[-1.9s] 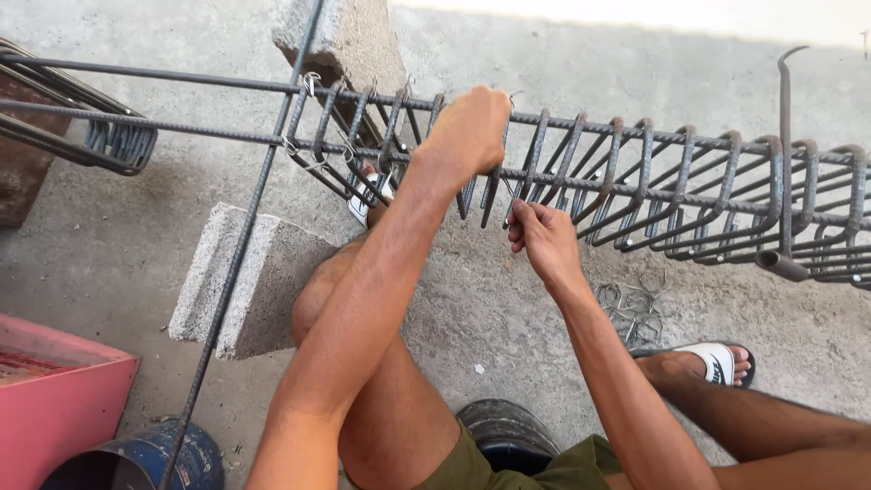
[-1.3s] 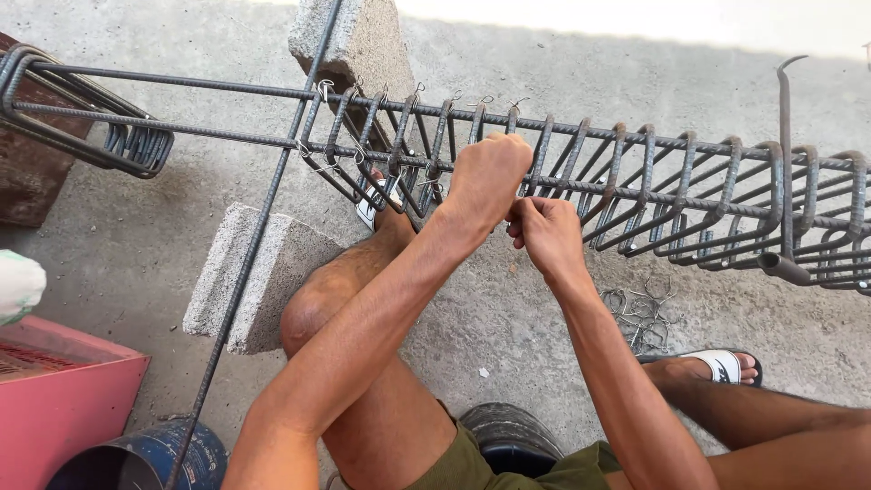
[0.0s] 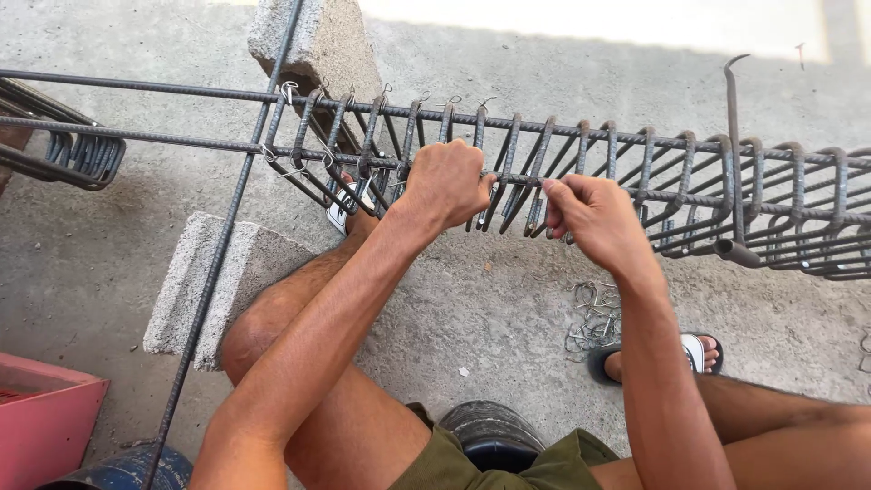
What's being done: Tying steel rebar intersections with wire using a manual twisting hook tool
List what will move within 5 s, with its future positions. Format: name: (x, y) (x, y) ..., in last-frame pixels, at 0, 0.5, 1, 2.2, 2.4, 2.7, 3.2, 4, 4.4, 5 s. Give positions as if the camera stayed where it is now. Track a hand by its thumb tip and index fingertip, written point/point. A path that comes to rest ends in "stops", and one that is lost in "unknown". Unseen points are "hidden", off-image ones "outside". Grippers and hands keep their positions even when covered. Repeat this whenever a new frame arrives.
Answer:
metal twisting hook tool: (735, 166) (735, 166) (738, 156) (674, 109) (680, 103) (639, 127) (592, 144) (560, 211) (562, 225) (558, 213)
thin bent tie wire: (490, 186) hidden hidden hidden hidden hidden hidden (475, 176) stops
left hand: (488, 183)/(466, 173) (483, 181)/(459, 169) (469, 176)/(459, 170) (478, 194)/(451, 189) (477, 193)/(449, 188) (474, 194)/(453, 184) (481, 190)/(453, 183) (482, 179)/(475, 169) (476, 168)/(478, 167) (483, 165)/(487, 169)
right hand: (551, 189)/(544, 219) (758, 211)/(774, 213) (770, 202)/(781, 180) (694, 183)/(702, 159) (693, 180)/(704, 160) (657, 193)/(666, 178) (639, 200)/(639, 178) (648, 243)/(656, 223) (645, 265)/(651, 240) (636, 244)/(628, 242)

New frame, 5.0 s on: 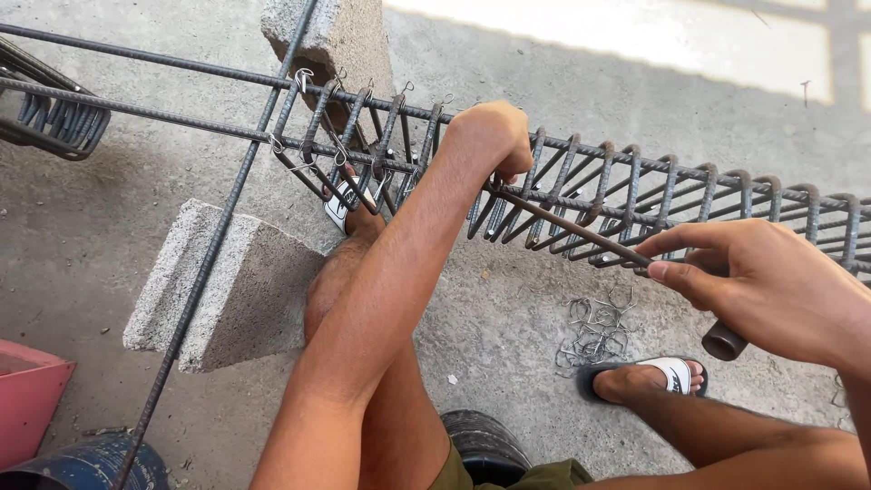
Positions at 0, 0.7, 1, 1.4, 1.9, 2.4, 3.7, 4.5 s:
metal twisting hook tool: (606, 245) (607, 251) (598, 264) (589, 266) (584, 265) (587, 261) (566, 276) (545, 292)
right hand: (659, 277)/(648, 273) (655, 284)/(641, 278) (637, 320)/(633, 285) (628, 313)/(618, 279) (645, 323)/(637, 281) (638, 306)/(636, 282) (627, 352)/(615, 292) (572, 359)/(572, 310)

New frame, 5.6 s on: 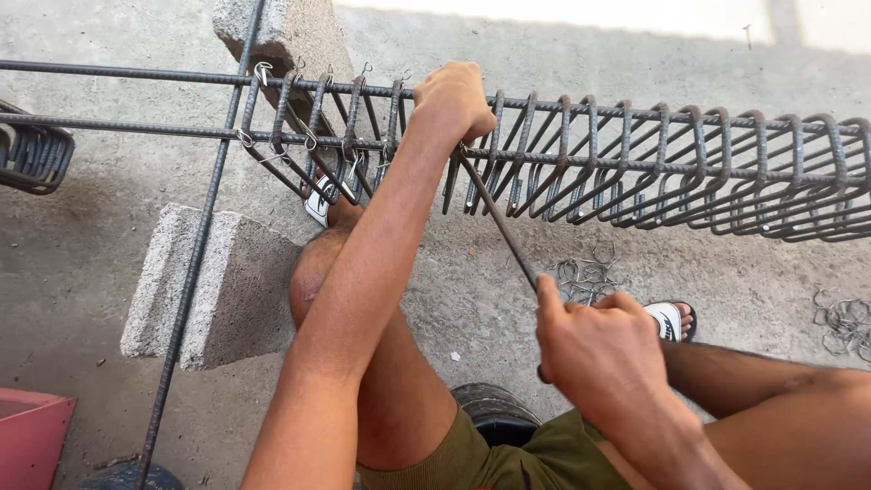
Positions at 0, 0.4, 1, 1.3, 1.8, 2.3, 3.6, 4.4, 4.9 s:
metal twisting hook tool: (521, 261) (521, 261) (519, 260) (515, 259) (651, 201) (609, 210) (451, 161) stops
thin bent tie wire: (460, 150) (461, 151) (471, 148) (473, 146) hidden hidden (424, 123) stops
left hand: (466, 133)/(465, 122) (462, 130)/(463, 121) (465, 122)/(457, 122) (463, 131)/(458, 132) (472, 177)/(451, 149) (453, 143)/(461, 139) (388, 66)/(404, 48) (394, 50)/(403, 52) (407, 52)/(409, 54)
right hand: (546, 322)/(550, 270) (548, 318)/(549, 289) (540, 319)/(521, 300) (530, 319)/(517, 299) (644, 285)/(632, 257) (605, 286)/(595, 258) (444, 208)/(434, 218) stops

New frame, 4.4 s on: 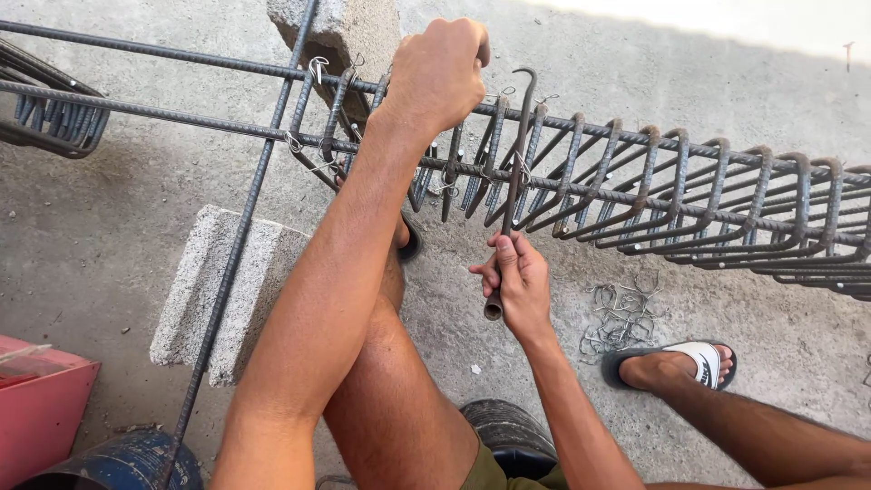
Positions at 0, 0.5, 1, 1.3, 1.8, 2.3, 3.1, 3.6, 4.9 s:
metal twisting hook tool: (514, 188) (513, 189) (561, 181) (561, 181) (543, 184) stops
left hand: (470, 63)/(479, 66) (483, 65)/(484, 67) (520, 101)/(507, 102) (536, 189)/(521, 161) (522, 155)/(520, 152) (527, 145)/(522, 147) (516, 84)/(508, 85) (514, 85)/(505, 92) (514, 90)/(506, 95)
right hand: (501, 240)/(486, 246) (502, 243)/(490, 249) (541, 232)/(524, 234) (542, 229)/(523, 232) (534, 228)/(515, 230) (542, 222)/(518, 227) stops

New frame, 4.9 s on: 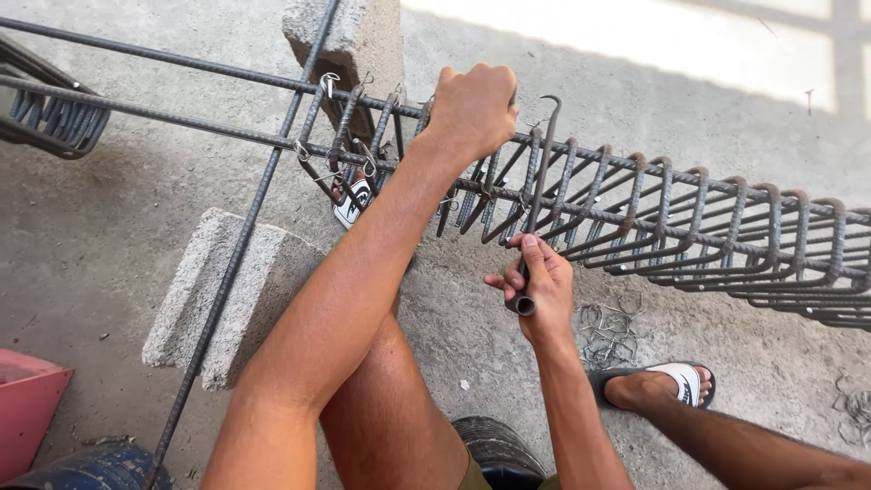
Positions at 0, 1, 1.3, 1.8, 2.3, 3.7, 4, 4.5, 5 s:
metal twisting hook tool: (538, 197) (542, 204) (545, 217) (510, 211) (527, 212) (789, 220) (769, 213) (749, 211) (737, 220)
left hand: (511, 110)/(503, 114) (516, 112)/(507, 117) (493, 91)/(490, 92) (485, 89)/(478, 101) (485, 92)/(480, 103) (563, 324)/(562, 322) (575, 328)/(563, 329) (563, 325)/(558, 330) (570, 329)/(580, 327)
right hand: (532, 238)/(511, 241) (533, 247)/(511, 249) (536, 264)/(514, 264) (507, 254)/(485, 257) (519, 256)/(498, 255) (798, 253)/(800, 230) (760, 263)/(776, 224) (744, 262)/(766, 229) (733, 266)/(755, 232)

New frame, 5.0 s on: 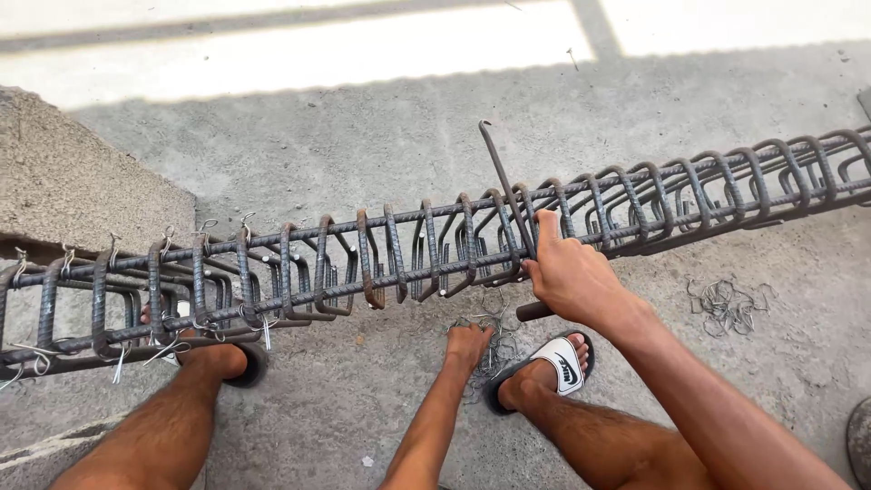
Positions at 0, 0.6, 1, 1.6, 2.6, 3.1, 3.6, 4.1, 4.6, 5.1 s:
metal twisting hook tool: (517, 218) (517, 212) (519, 217) (524, 218) (521, 216) (523, 214) (530, 213) (539, 229) stops
thin bent tie wire: hidden hidden hidden (483, 316) (494, 309) (513, 331) (498, 299) (436, 271) (473, 223) (465, 238)
left hand: (474, 337)/(485, 330) (468, 337)/(474, 335) (471, 330)/(468, 327) (485, 315)/(483, 317) (483, 305)/(491, 295) (512, 336)/(526, 332) (495, 312)/(517, 290) (444, 231)/(446, 212) (469, 236)/(457, 228) (460, 223)/(467, 253)
right hand: (529, 264)/(537, 222) (528, 262)/(540, 221) (528, 259)/(540, 221) (530, 261)/(544, 223) (529, 258)/(544, 222) (528, 253)/(545, 218) (542, 220)/(559, 201) (465, 311)/(471, 290) (486, 266)/(484, 264) (516, 252)/(486, 248)

